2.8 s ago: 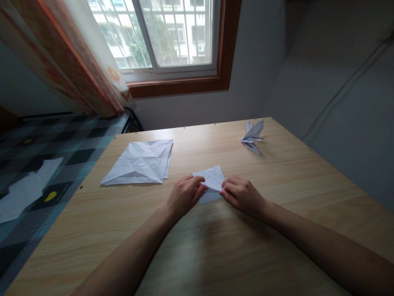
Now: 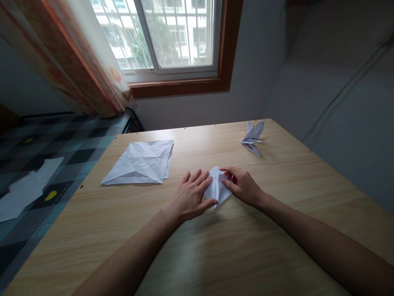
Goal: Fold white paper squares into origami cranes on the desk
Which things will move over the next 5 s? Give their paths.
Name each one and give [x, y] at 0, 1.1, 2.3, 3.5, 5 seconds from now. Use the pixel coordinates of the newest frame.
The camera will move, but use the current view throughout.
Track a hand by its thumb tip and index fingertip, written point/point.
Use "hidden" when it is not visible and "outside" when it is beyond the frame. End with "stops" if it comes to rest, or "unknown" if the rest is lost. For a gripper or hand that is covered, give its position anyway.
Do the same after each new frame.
left hand: [217, 202]/[213, 179] [219, 207]/[213, 177] [214, 209]/[201, 191] [208, 193]/[202, 198] [205, 186]/[205, 184]
right hand: [224, 181]/[219, 171] [225, 183]/[221, 179] [229, 194]/[230, 193] [214, 202]/[210, 196] [227, 204]/[226, 204]

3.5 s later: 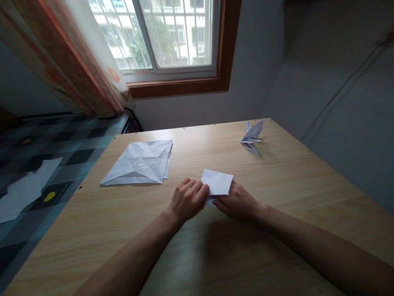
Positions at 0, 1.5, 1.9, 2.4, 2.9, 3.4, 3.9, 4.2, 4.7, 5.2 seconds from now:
small folded white paper square: [217, 184] [213, 183] [213, 181] [209, 188] [208, 187] [206, 192] [217, 179] [219, 178] [221, 178] [218, 174]
left hand: [208, 192]/[202, 198] [205, 186]/[205, 183] [202, 180]/[193, 155] [201, 178]/[205, 175] [203, 178]/[203, 173] [199, 173]/[199, 179] [216, 198]/[212, 193] [213, 193]/[209, 196] [211, 191]/[212, 190] [218, 200]/[218, 191]
right hand: [214, 201]/[210, 195] [226, 203]/[226, 204] [224, 209]/[215, 205] [222, 220]/[211, 211] [217, 228]/[205, 208] [221, 200]/[212, 199] [225, 190]/[223, 193] [225, 192]/[223, 194] [228, 178]/[221, 180] [226, 174]/[237, 148]

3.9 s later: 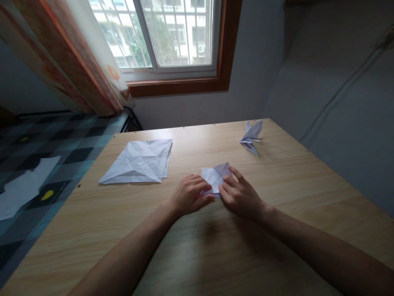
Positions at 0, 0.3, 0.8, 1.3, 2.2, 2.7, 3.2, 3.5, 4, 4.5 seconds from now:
small folded white paper square: [215, 179] [218, 178] [220, 177] [217, 174] [216, 192] [217, 193] [219, 193] [216, 190] [215, 182] [216, 183]
left hand: [214, 198]/[211, 192] [212, 193]/[208, 195] [210, 191]/[211, 190] [216, 199]/[217, 191] [203, 182]/[204, 186] [218, 201]/[205, 190] [219, 206]/[210, 170] [207, 185]/[205, 188] [205, 192]/[213, 179] [216, 205]/[212, 180]
right hand: [224, 190]/[222, 193] [224, 192]/[221, 194] [227, 178]/[220, 180] [225, 174]/[236, 148] [222, 178]/[221, 183] [220, 186]/[222, 181] [222, 185]/[225, 181] [219, 184]/[221, 171] [219, 192]/[218, 191] [220, 195]/[217, 172]

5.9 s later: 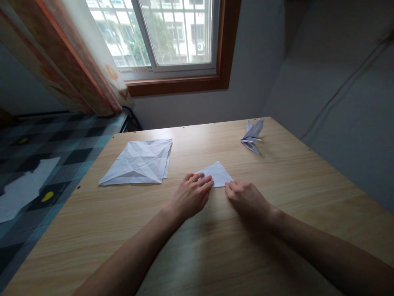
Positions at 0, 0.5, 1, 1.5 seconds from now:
small folded white paper square: [216, 175] [213, 184] [209, 190] [212, 194]
left hand: [209, 191]/[214, 185] [213, 192]/[206, 197] [203, 184]/[201, 163] [203, 189]/[207, 192]
right hand: [232, 193]/[230, 195] [224, 180]/[225, 178] [224, 184]/[216, 179] [225, 186]/[220, 189]

